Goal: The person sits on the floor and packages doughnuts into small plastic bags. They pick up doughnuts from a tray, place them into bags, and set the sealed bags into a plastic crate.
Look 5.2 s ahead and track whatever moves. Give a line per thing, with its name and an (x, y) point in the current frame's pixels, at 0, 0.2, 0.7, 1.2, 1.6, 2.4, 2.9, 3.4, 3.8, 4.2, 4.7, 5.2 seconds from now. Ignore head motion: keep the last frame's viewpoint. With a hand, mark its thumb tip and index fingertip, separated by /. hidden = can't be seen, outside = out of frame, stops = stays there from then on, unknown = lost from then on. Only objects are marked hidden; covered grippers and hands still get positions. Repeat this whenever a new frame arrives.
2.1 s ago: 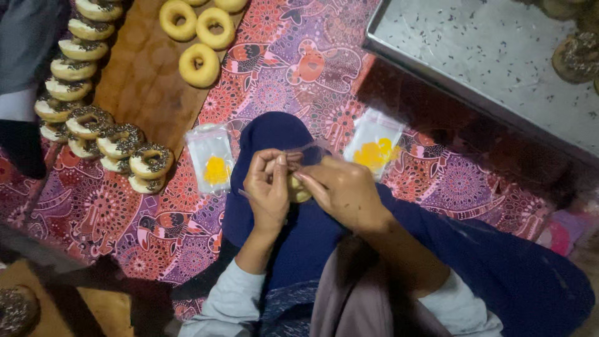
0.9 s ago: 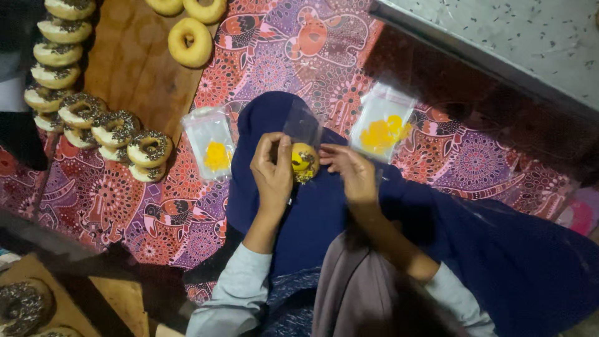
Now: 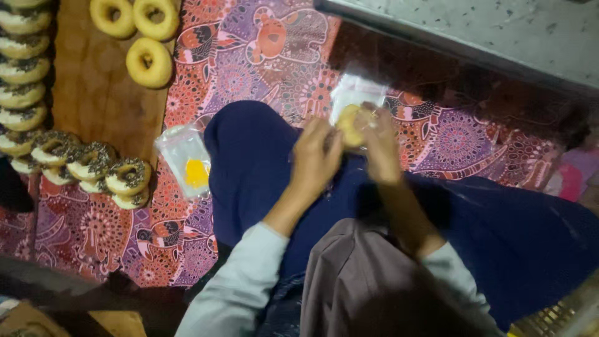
doughnut in a clear bag: (352, 126) (409, 114) (405, 142) stops
clear bag with yellow logo: (358, 101) (358, 101) (362, 106) (341, 114) (349, 123) (415, 82) (379, 92) (370, 77) (393, 84) (292, 179) (281, 196) (257, 180)
chocolate sprinkle doughnut: hidden hidden hidden hidden hidden hidden hidden (398, 84) (400, 80) (290, 188) (276, 206) (254, 193)
left hand: (333, 133)/(327, 132) (357, 96)/(354, 85) (380, 84)/(372, 60) (357, 61)/(350, 47) (360, 76)/(361, 67) (435, 119)/(439, 96) (355, 28)/(374, 30) (326, 37)/(359, 13) (423, 155)/(378, 77) (269, 194)/(272, 187) (260, 199)/(260, 187) (235, 201)/(223, 180)
right hand: (365, 126)/(366, 113) (427, 101)/(423, 100) (391, 85)/(388, 80) (442, 94)/(448, 107) (395, 83)/(408, 76) (412, 121)/(441, 79) outside (403, 115)/(446, 68) (396, 118)/(430, 74) (303, 191)/(300, 179) (268, 199)/(255, 185) (288, 194)/(279, 173)

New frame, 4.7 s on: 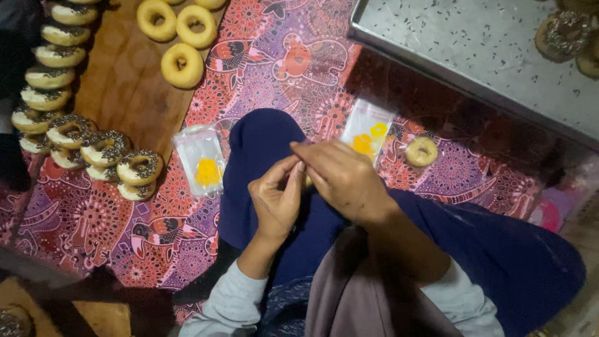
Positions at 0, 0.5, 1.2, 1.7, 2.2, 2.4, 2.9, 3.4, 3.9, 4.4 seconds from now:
clear bag with yellow logo: (306, 176) (287, 158) (305, 154) (392, 131) hidden hidden hidden (438, 142) stops
chocolate sprinkle doughnut: (307, 180) (286, 166) (305, 160) (392, 132) hidden hidden hidden (438, 142) stops
clear bag with yellow logo: (367, 131) (367, 131) (367, 131) (367, 131) (384, 124) (401, 115) (448, 92) (393, 89) (382, 80) (380, 94)
chocolate sprinkle doughnut: outside outside outside outside outside outside outside outside (458, 117) (386, 90)
left hand: (300, 165)/(300, 154) (280, 160)/(270, 140) (275, 152)/(278, 155) (367, 135)/(361, 135) (389, 110)/(390, 102) (415, 107)/(414, 88) (442, 99)/(447, 89) (388, 53)/(386, 41) (352, 50)/(376, 43) (399, 145)/(397, 105)
right hand: (313, 162)/(305, 145) (318, 171)/(311, 152) (323, 147)/(319, 149) (395, 132)/(392, 127) (434, 112)/(455, 108) (428, 98)/(426, 96) (459, 107)/(469, 87) (547, 51)/(582, 48) (449, 124)/(472, 100) (399, 120)/(407, 81)

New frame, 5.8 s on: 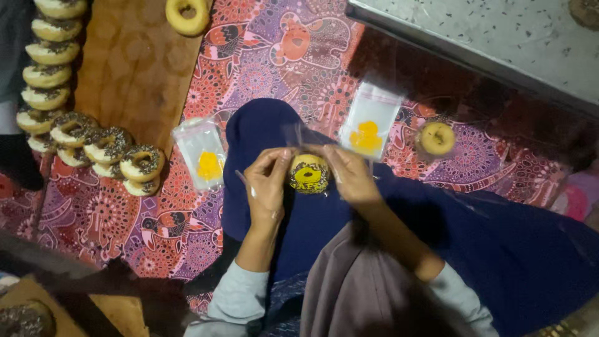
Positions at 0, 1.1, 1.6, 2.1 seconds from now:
clear bag with yellow logo: (436, 139) (472, 118) outside hidden
chocolate sprinkle doughnut: (436, 139) (472, 118) outside hidden
clear bag with yellow logo: (310, 167) (479, 130) outside hidden
chocolate sprinkle doughnut: (309, 174) (480, 130) outside hidden
clear bag with yellow logo: (370, 122) (370, 122) (347, 105) (393, 101)
left hand: (280, 144)/(291, 143) (471, 142)/(460, 120) (368, 85)/(369, 85) (411, 111)/(424, 98)
right hand: (326, 148)/(310, 144) (506, 129)/(483, 134) outside (523, 127)/(543, 107)

